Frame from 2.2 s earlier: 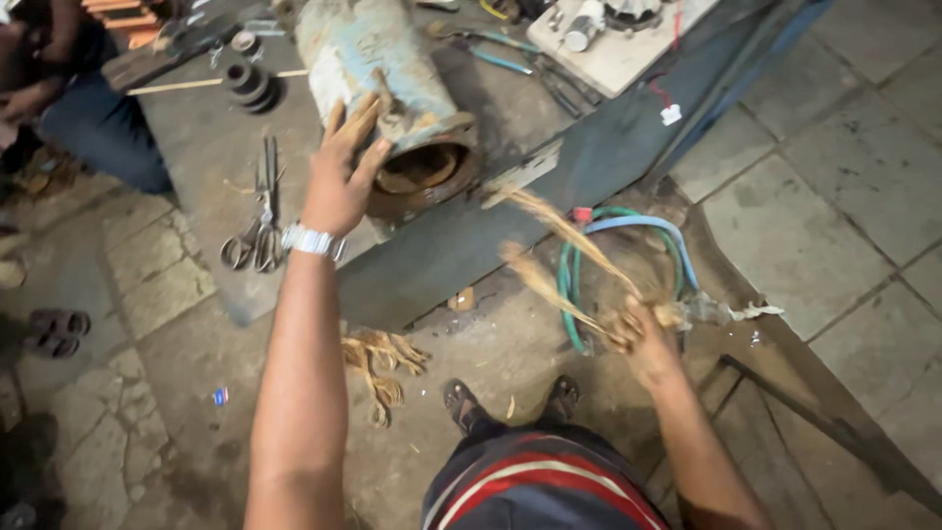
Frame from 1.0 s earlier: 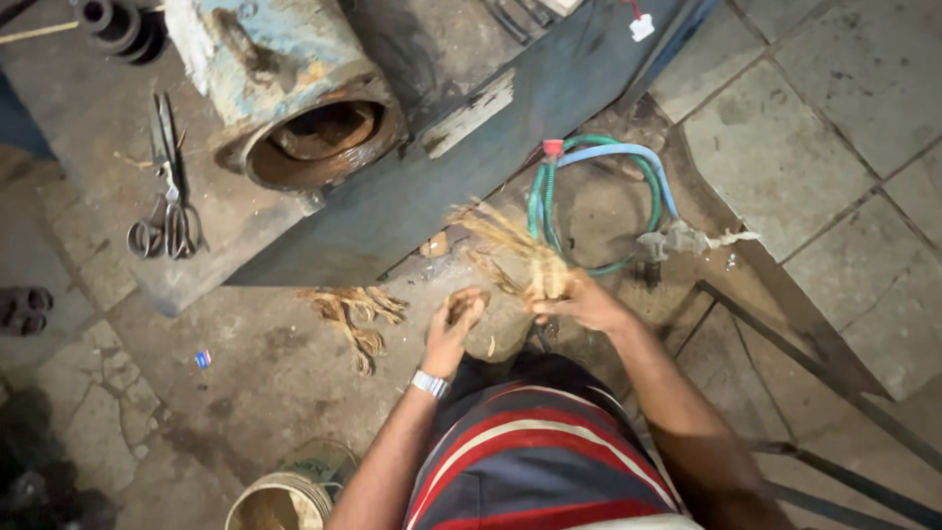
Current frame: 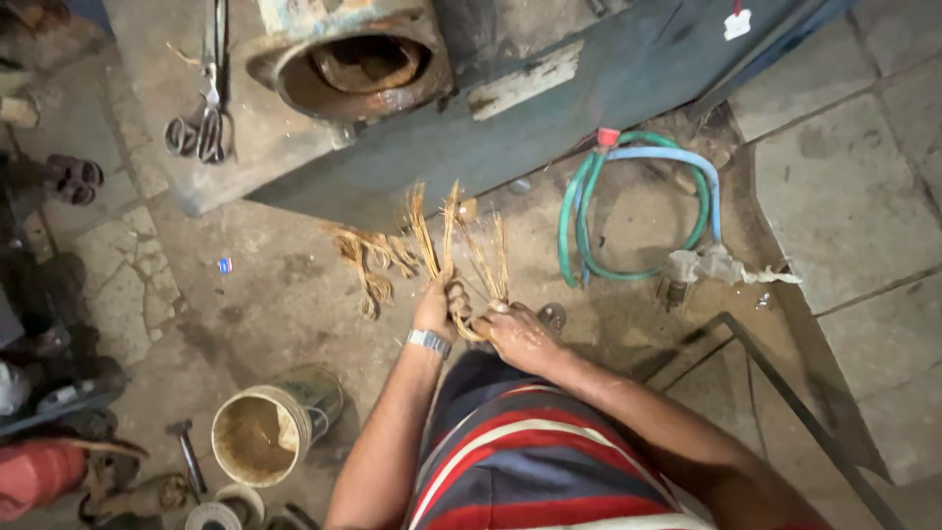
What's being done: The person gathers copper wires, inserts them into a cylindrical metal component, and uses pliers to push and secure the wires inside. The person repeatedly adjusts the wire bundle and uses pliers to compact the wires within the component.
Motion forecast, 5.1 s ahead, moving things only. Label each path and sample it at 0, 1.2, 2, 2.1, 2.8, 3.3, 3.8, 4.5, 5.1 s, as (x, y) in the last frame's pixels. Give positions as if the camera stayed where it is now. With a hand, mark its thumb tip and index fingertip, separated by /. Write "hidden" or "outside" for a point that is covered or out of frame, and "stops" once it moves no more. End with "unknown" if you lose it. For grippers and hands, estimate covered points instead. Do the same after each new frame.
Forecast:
bundle of copper wires: (465, 287) (463, 347) (548, 278) (548, 273) (571, 232) (540, 238) (548, 240) stops
left hand: (451, 262)/(452, 277) (451, 317)/(457, 336) (543, 257)/(564, 257) (537, 252)/(556, 253) (563, 255)/(555, 258) (538, 258)/(525, 243) (553, 265)/(543, 255) (543, 269)/(536, 254) (551, 272)/(544, 248)
right hand: (490, 335)/(477, 328) (520, 259)/(541, 286) (615, 210)/(622, 231) (605, 216)/(601, 221) (580, 222)/(568, 212) (605, 223)/(573, 211) (575, 228)/(573, 224) (571, 223)/(561, 218) (566, 227)/(567, 219)

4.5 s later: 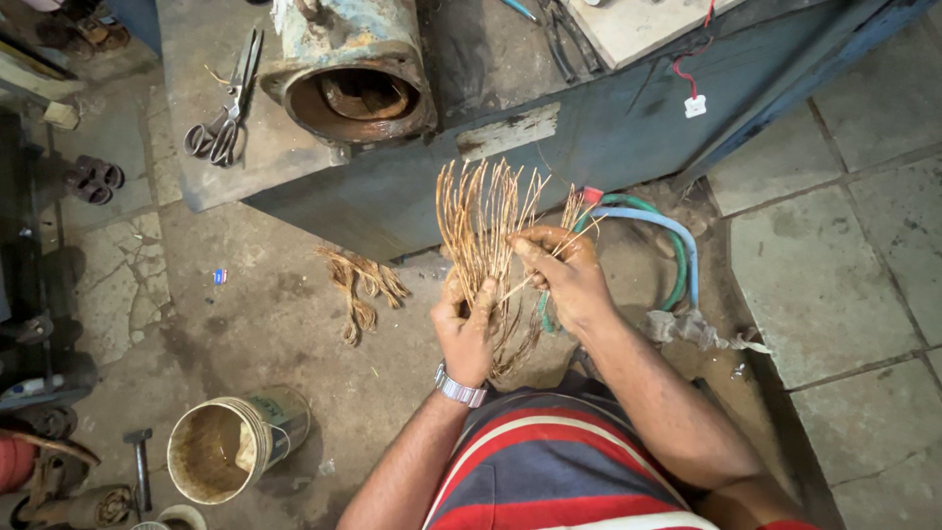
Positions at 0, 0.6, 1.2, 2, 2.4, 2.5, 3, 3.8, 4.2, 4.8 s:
bundle of copper wires: (496, 258) (502, 257) (506, 258) (510, 264) (514, 266) (515, 265) stops
left hand: (490, 285)/(486, 271) (495, 287)/(493, 265) (495, 288)/(497, 272) (501, 295)/(503, 276) (502, 301)/(502, 277) (504, 299)/(502, 277) (502, 300)/(500, 286) (501, 297)/(499, 285) (502, 299)/(499, 282) (502, 298)/(498, 277)
right hand: (518, 246)/(512, 242) (514, 250)/(516, 243) (515, 251)/(522, 251) (521, 255)/(525, 259) (519, 264)/(517, 259) (525, 261)/(521, 259) (521, 266)/(523, 256) (526, 261)/(530, 259) (520, 262)/(519, 256) (518, 272)/(528, 262)

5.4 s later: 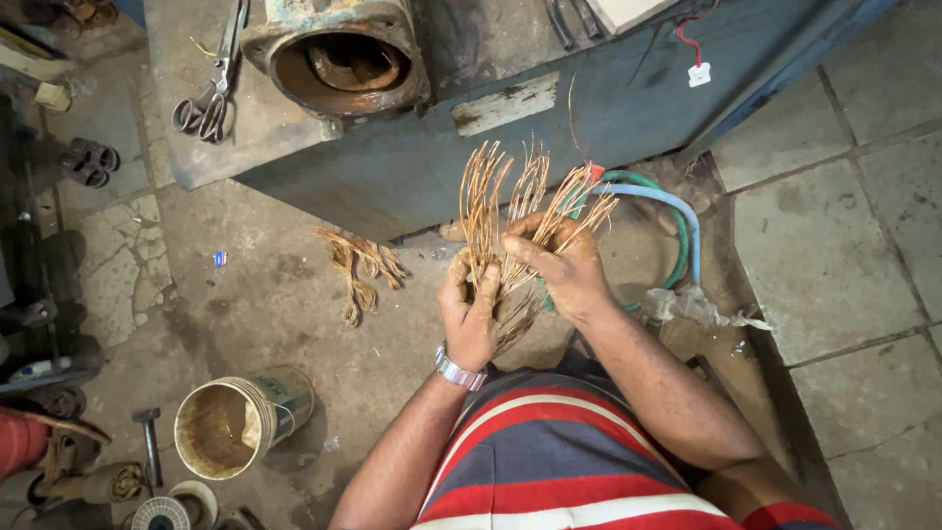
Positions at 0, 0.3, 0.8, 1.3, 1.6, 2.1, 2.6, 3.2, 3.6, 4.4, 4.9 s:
left hand: (494, 271)/(492, 253) (498, 272)/(494, 256) (503, 276)/(501, 266) (497, 272)/(495, 270) (498, 275)/(497, 273) (498, 278)/(503, 278) (494, 281)/(496, 270) (489, 273)/(485, 271) (493, 271)/(489, 271) (493, 275)/(496, 264) (490, 273)/(500, 269)

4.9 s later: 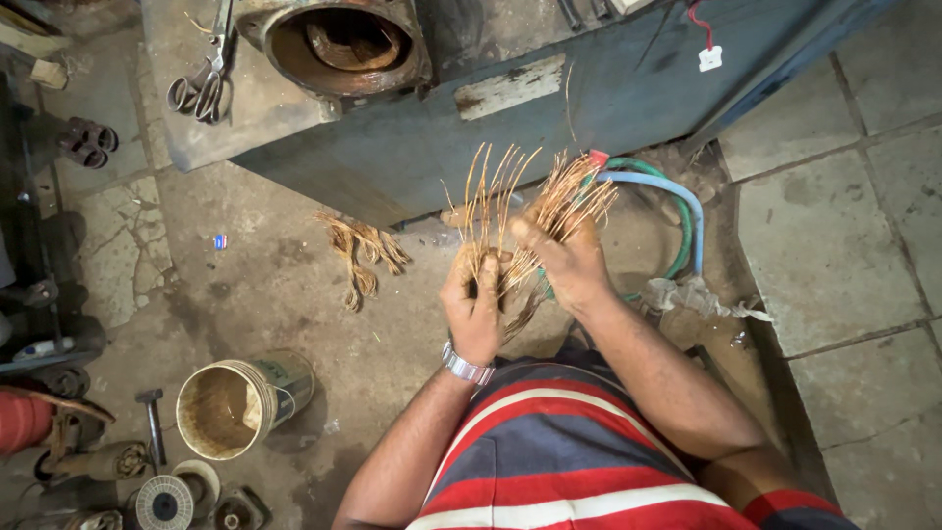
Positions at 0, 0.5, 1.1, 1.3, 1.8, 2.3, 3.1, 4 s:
bundle of copper wires: (530, 233) (530, 229) (537, 221) (536, 218) (535, 220) (542, 226) (546, 230) (487, 227)
left hand: (490, 260)/(499, 256) (499, 258)/(497, 258) (509, 250)/(507, 249) (509, 246)/(506, 244) (506, 246)/(509, 243) (506, 251)/(513, 244) (516, 262)/(524, 253) (471, 243)/(469, 249)
right hand: (519, 228)/(527, 215) (516, 224)/(522, 211) (523, 220)/(537, 207) (517, 224)/(525, 205) (522, 213)/(535, 203) (522, 224)/(529, 210) (524, 230)/(538, 191) (549, 255)/(549, 252)

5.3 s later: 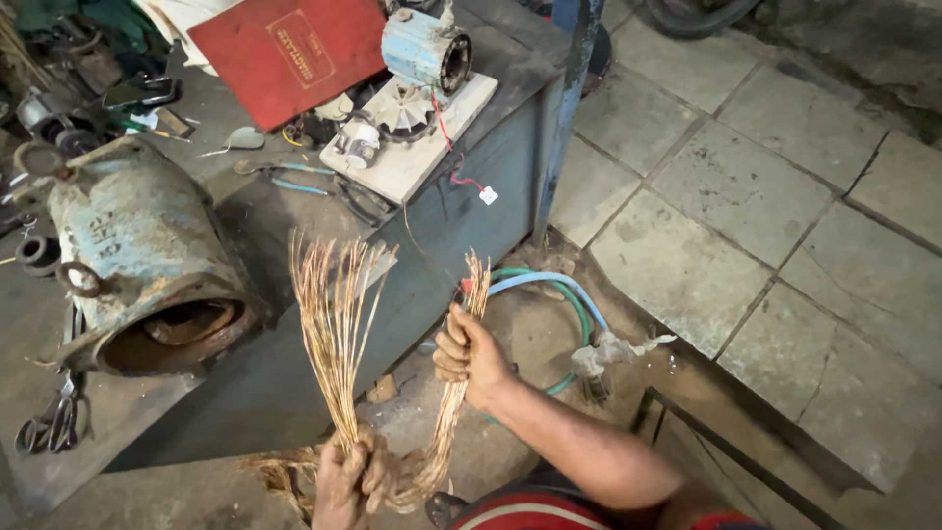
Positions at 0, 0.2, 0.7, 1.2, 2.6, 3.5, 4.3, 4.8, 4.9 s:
bundle of copper wires: (390, 412) (391, 402) (396, 386) (408, 383) (420, 376) (438, 366) (471, 363) (467, 391) (468, 399)
left hand: (355, 447)/(370, 447) (335, 421)/(363, 444) (395, 424)/(401, 420) (388, 421)/(389, 427) (435, 406)/(405, 397) (468, 409)/(452, 414) (514, 391)/(500, 395) (474, 407)/(466, 404) (469, 425)/(456, 415)
right hand: (458, 307)/(463, 340) (451, 322)/(455, 351) (368, 413)/(356, 386) (387, 384)/(406, 348) (418, 340)/(433, 337) (451, 323)/(460, 316) (494, 309)/(502, 296) (465, 344)/(472, 332) (462, 361)/(465, 348)

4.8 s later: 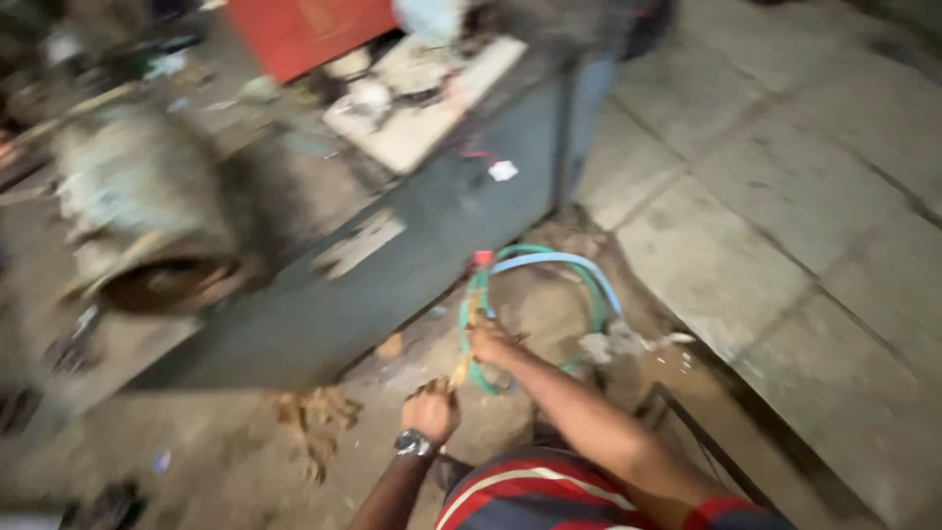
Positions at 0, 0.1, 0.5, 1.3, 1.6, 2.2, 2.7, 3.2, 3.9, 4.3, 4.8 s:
bundle of copper wires: (462, 365) (462, 373) outside (271, 456) (259, 412) (259, 412) (259, 412) (259, 412) hidden hidden hidden
large rusty blue cylindrical motor housing: (147, 206) (147, 206) (147, 206) (147, 206) (147, 206) (147, 206) (147, 206) (162, 193) (225, 206) (223, 191) (267, 206)
left hand: (455, 389)/(448, 385) (447, 406)/(437, 394) outside (244, 499)/(189, 518) (282, 509)/(244, 510) (239, 435)/(212, 431) (96, 287)/(37, 268) (67, 251)/(61, 240) (49, 256)/(46, 240) outside outside/(0, 113)
right hand: (454, 326)/(465, 314) (449, 343)/(456, 328) (542, 429)/(535, 415) (433, 395)/(434, 393) (503, 426)/(510, 426) (435, 355)/(448, 352) (341, 325)/(333, 327) (235, 137)/(235, 138) (185, 78)/(197, 87) (220, 76)/(234, 97) (271, 156)/(286, 156)

